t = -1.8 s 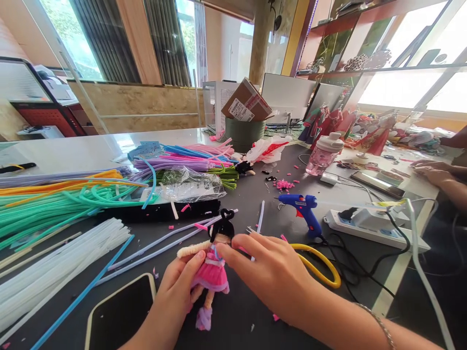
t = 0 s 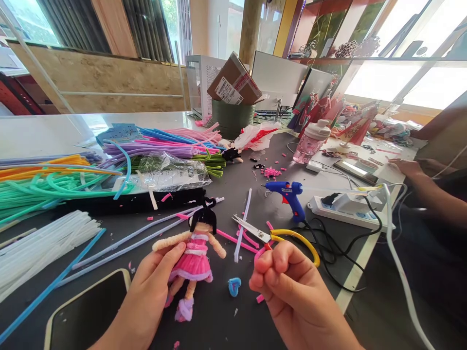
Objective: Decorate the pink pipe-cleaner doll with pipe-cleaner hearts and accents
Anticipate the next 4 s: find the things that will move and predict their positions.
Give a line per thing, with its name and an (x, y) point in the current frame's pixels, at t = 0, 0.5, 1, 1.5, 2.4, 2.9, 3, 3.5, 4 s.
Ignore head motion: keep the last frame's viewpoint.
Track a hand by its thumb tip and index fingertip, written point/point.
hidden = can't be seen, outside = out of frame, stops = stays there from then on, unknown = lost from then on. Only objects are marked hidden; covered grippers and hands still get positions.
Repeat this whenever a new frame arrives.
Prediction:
right hand: (265, 275)/(280, 272) (262, 295)/(286, 287) (277, 250)/(278, 249) (288, 210)/(294, 199) (277, 200)/(280, 198) (277, 200)/(280, 198) unknown

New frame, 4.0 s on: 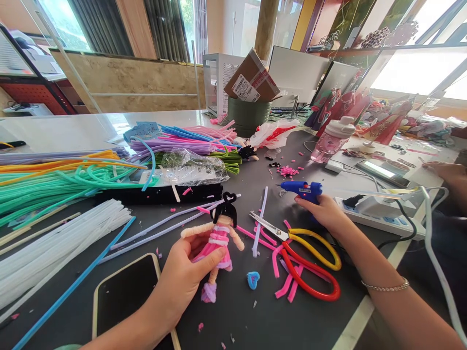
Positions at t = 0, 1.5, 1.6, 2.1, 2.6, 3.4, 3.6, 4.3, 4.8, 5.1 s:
blue hot glue gun: (305, 190) (279, 232) (279, 232) (276, 231) (277, 231) (277, 231) (277, 231) (283, 230) (280, 230) (274, 229)
left hand: (228, 244)/(217, 229) (229, 255)/(216, 229) stops
right hand: (295, 199)/(297, 198) (265, 251)/(263, 235) (265, 250)/(264, 236) (263, 250)/(272, 252) (263, 248)/(281, 263) (263, 248)/(285, 267) (263, 247)/(286, 267) (266, 245)/(286, 266) (263, 247)/(268, 249) (258, 247)/(264, 245)

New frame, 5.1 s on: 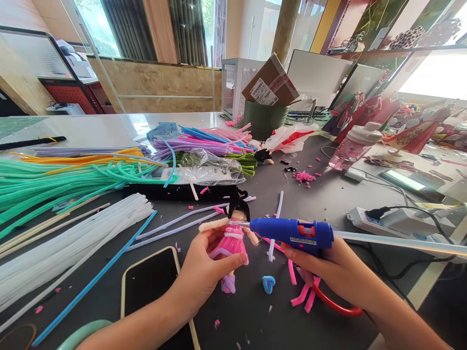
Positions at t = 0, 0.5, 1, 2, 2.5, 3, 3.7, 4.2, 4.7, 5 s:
blue hot glue gun: (298, 233) (299, 233) (295, 234) (300, 234) (300, 236) (300, 236) (301, 236) (298, 239) (302, 241) (307, 243)
left hand: (248, 252)/(233, 225) (249, 248)/(233, 224) (249, 252)/(234, 225) (248, 253)/(232, 227) (248, 253)/(233, 227) (249, 254)/(233, 227) (247, 253)/(233, 226) (245, 257)/(231, 227) stops
right hand: (279, 251)/(284, 249) (281, 249)/(284, 255) (280, 250)/(283, 256) (282, 250)/(294, 265) (283, 252)/(298, 268) (282, 252)/(302, 272) (283, 252)/(302, 272) (282, 254)/(291, 266) (280, 255)/(287, 264) (288, 260)/(289, 262)

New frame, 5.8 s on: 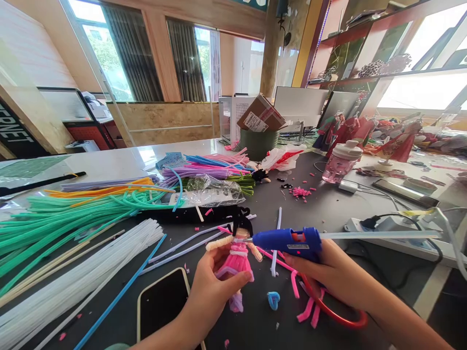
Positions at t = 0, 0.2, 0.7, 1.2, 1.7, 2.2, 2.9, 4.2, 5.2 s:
pink pipe-cleaner doll: (238, 256) (238, 256) (233, 249) (233, 247) (234, 247) (234, 248) (234, 248) (240, 256) (241, 260)
blue and pink pipe-cleaner heart: (273, 299) (273, 299) (273, 299) (273, 299) (273, 299) (273, 299) (270, 299) (254, 244) (256, 250)
blue hot glue gun: (294, 242) (302, 238) (343, 200) (315, 211) stops
left hand: (250, 269)/(237, 245) (252, 268)/(238, 244) (245, 254)/(235, 241) (247, 252)/(233, 237) (247, 253)/(234, 239) (249, 253)/(234, 238) (247, 254)/(234, 238) (254, 268)/(238, 242) (254, 274)/(240, 246)
right hand: (282, 258)/(295, 271) (287, 252)/(303, 269) (324, 203)/(324, 213) (307, 218)/(311, 215) (328, 270)/(310, 266) (304, 271)/(296, 273) (273, 298)/(275, 307) (257, 241)/(255, 250) (258, 247)/(261, 254)

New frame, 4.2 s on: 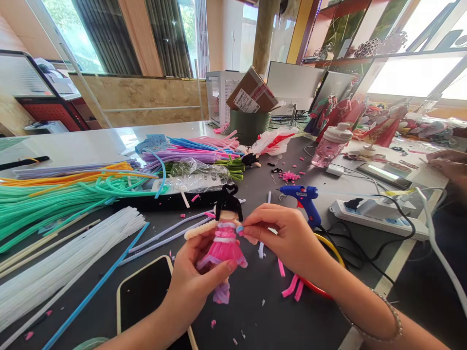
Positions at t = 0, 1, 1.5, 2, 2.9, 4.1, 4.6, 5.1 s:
blue and pink pipe-cleaner heart: (240, 230) (242, 236) (265, 308) (268, 300) (268, 300) (258, 242) (244, 235) (242, 238)
left hand: (239, 255)/(224, 229) (240, 261)/(226, 232) (235, 249)/(219, 226) (234, 249)/(217, 227) (236, 247)/(218, 226) (236, 251)/(222, 228) (239, 260)/(226, 234) (240, 266)/(227, 236)
right hand: (244, 227)/(242, 236) (245, 233)/(248, 240) (272, 301)/(266, 314) (285, 247)/(282, 250) (297, 237)/(294, 242) (257, 250)/(259, 254) (246, 233)/(242, 241) (246, 230)/(241, 243)

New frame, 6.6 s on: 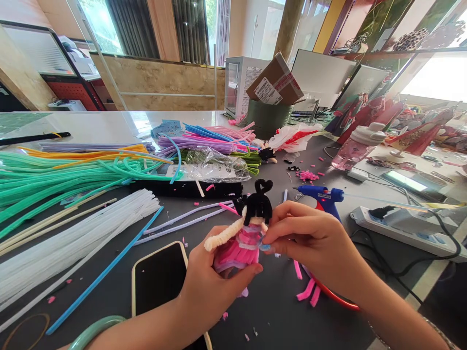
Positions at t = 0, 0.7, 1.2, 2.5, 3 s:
blue and pink pipe-cleaner heart: (264, 244) (258, 238) (257, 234) (260, 226) (264, 225)
left hand: (258, 263)/(249, 231) (256, 260)/(246, 232) (255, 261)/(245, 235) (256, 257)/(242, 228) (256, 257)/(241, 226)
right hand: (265, 242)/(262, 249) (261, 238)/(258, 243) (263, 235)/(276, 240) (271, 242)/(259, 235) (269, 259)/(259, 232)

